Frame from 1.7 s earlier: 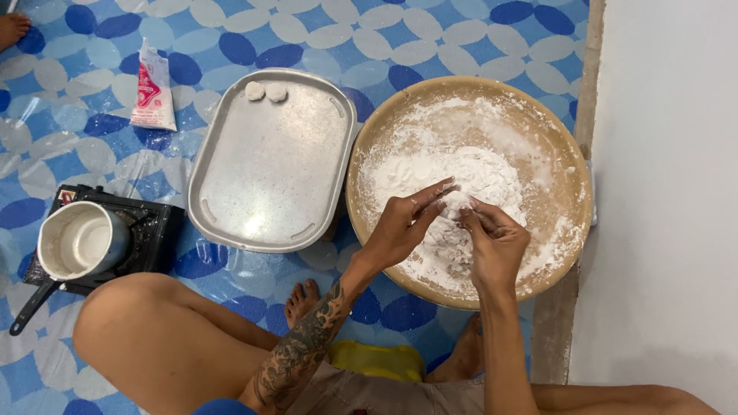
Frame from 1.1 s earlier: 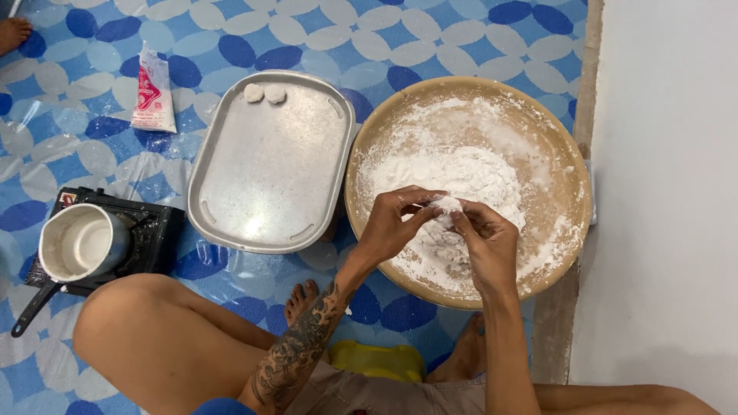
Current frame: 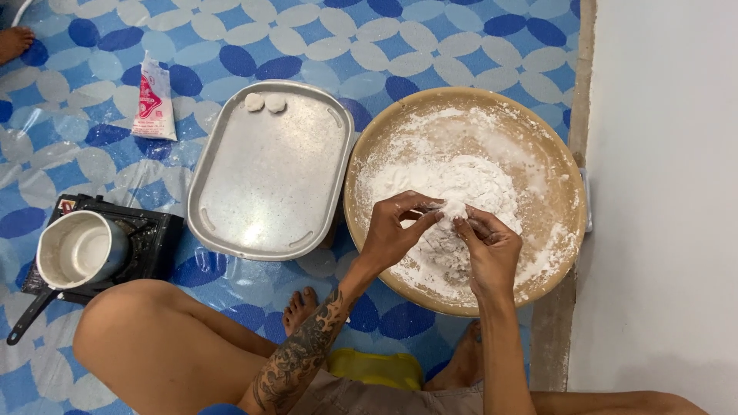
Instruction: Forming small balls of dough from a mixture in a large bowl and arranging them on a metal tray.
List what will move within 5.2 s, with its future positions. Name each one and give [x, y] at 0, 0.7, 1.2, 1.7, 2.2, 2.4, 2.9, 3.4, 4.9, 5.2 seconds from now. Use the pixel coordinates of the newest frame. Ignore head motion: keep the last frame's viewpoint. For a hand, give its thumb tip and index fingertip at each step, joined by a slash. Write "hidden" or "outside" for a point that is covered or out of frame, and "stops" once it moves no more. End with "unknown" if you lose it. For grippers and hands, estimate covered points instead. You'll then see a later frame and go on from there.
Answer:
left hand: [443, 214]/[445, 202] [439, 209]/[437, 200] [437, 209]/[438, 190] [437, 208]/[436, 197] [434, 204]/[431, 197] [436, 208]/[430, 198] [436, 208]/[430, 183] [435, 207]/[430, 199] [433, 204]/[433, 189] [437, 209]/[434, 194]
right hand: [455, 217]/[465, 209] [451, 214]/[457, 205] [451, 215]/[454, 207] [446, 216]/[456, 206] [438, 215]/[447, 199] [450, 214]/[465, 200] [449, 214]/[465, 195] [451, 211]/[464, 198] [446, 216]/[458, 202] [438, 214]/[452, 202]

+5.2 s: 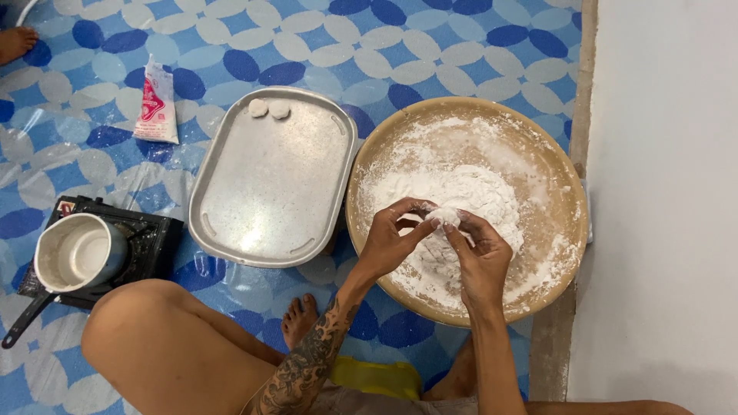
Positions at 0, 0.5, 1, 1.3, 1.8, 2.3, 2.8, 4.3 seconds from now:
left hand: [442, 222]/[439, 206] [429, 216]/[428, 195] [437, 220]/[438, 211] [436, 225]/[439, 219] [434, 219]/[431, 212] [441, 226]/[442, 210] [433, 217]/[432, 210] [432, 220]/[435, 201]

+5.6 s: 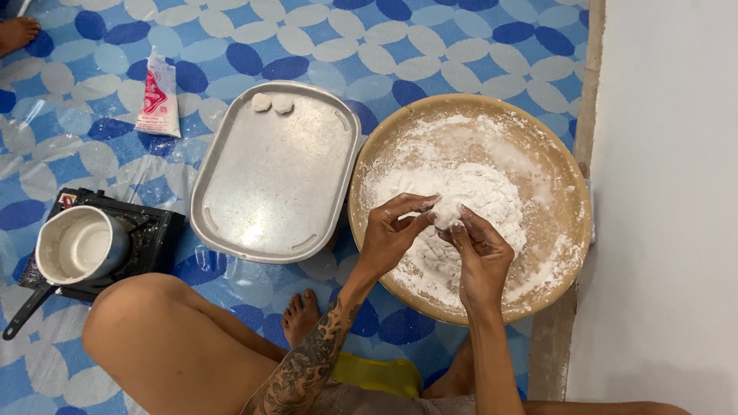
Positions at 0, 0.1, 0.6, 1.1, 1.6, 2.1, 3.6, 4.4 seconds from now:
small white dough ball: [446, 213] [447, 214] [456, 211] [456, 212] [455, 213] [452, 211] [432, 201] [311, 113]
left hand: [438, 213]/[438, 200] [438, 216]/[438, 204] [443, 218]/[444, 204] [446, 220]/[440, 206] [442, 217]/[440, 201] [441, 217]/[439, 204] [426, 206]/[423, 191] [303, 123]/[300, 108]
right hand: [457, 225]/[463, 212] [457, 224]/[463, 209] [459, 222]/[474, 207] [463, 224]/[474, 212] [461, 225]/[473, 217] [452, 223]/[467, 214] [431, 213]/[444, 196] [324, 122]/[330, 106]

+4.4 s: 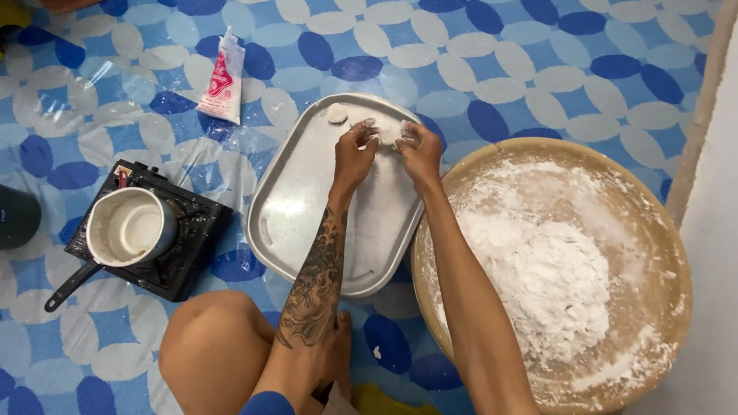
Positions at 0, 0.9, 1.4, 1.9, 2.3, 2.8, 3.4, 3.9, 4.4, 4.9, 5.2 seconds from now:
small white dough lump: hidden hidden hidden hidden hidden hidden hidden hidden hidden [588, 340] [609, 328]
left hand: [376, 138]/[375, 121] [396, 137]/[387, 117] [505, 342]/[559, 290] [510, 329]/[548, 292] [513, 319]/[534, 297] [515, 319]/[532, 298] [509, 316]/[526, 297] [507, 315]/[525, 298] [510, 315]/[524, 299] [510, 313]/[525, 297] [510, 327]/[526, 298]
right hand: [396, 139]/[405, 122] [488, 196]/[489, 177] [549, 356]/[556, 328] [541, 337]/[572, 311] [538, 327]/[555, 314] [536, 320]/[549, 300] [563, 339]/[578, 322] [563, 339]/[546, 323] [558, 343]/[573, 313] [566, 345]/[577, 331] [601, 352]/[617, 325]

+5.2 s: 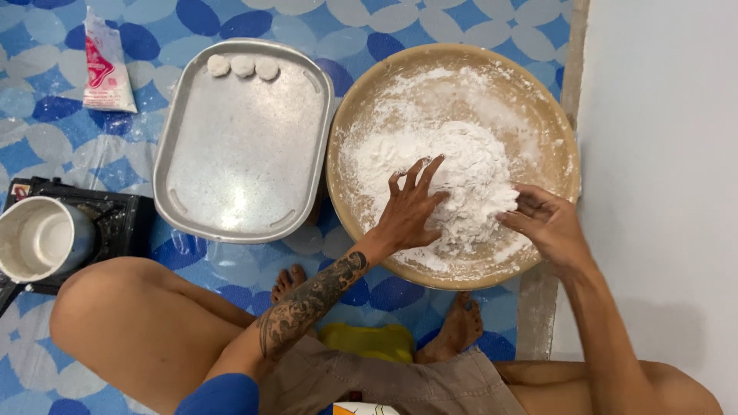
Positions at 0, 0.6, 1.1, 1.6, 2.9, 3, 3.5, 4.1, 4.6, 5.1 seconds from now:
small white dough lump: [506, 199] [403, 191] hidden hidden [394, 210] [386, 216] hidden hidden [389, 209] hidden
left hand: [437, 231]/[443, 200] [396, 207]/[395, 189] [373, 198]/[368, 190] [372, 193]/[369, 185] [373, 187]/[368, 179] stops
right hand: [503, 222]/[513, 195] [410, 200]/[419, 181] [389, 228]/[390, 225] [394, 228]/[383, 217] [383, 231]/[391, 209] [384, 227]/[383, 215] [388, 221]/[383, 215] [390, 222]/[386, 223] [387, 221]/[384, 206] [387, 217]/[384, 213]

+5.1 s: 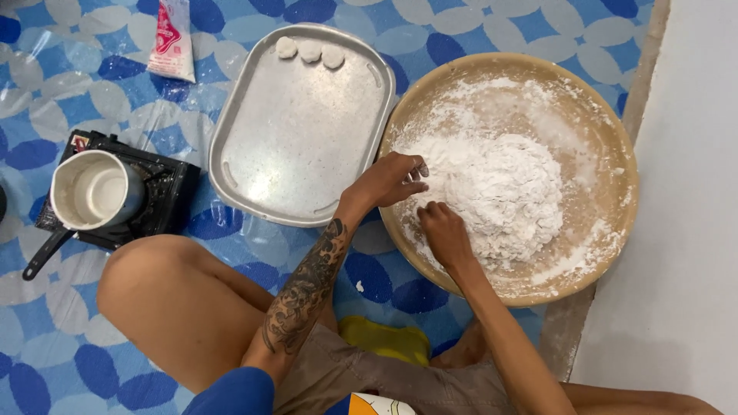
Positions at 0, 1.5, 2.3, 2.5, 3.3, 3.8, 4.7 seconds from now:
small white dough lump: hidden hidden hidden hidden hidden [429, 221] [491, 195]
left hand: [426, 188]/[424, 178] [422, 185]/[421, 175] [417, 179]/[416, 169] [421, 183]/[420, 174] [423, 183]/[421, 173] [423, 192]/[422, 182] [481, 196]/[491, 166]
right hand: [425, 220]/[423, 215] [421, 220]/[418, 213] [428, 234]/[423, 231] [427, 227]/[421, 221] [416, 230]/[415, 221] [417, 231]/[426, 213] [490, 203]/[496, 188]

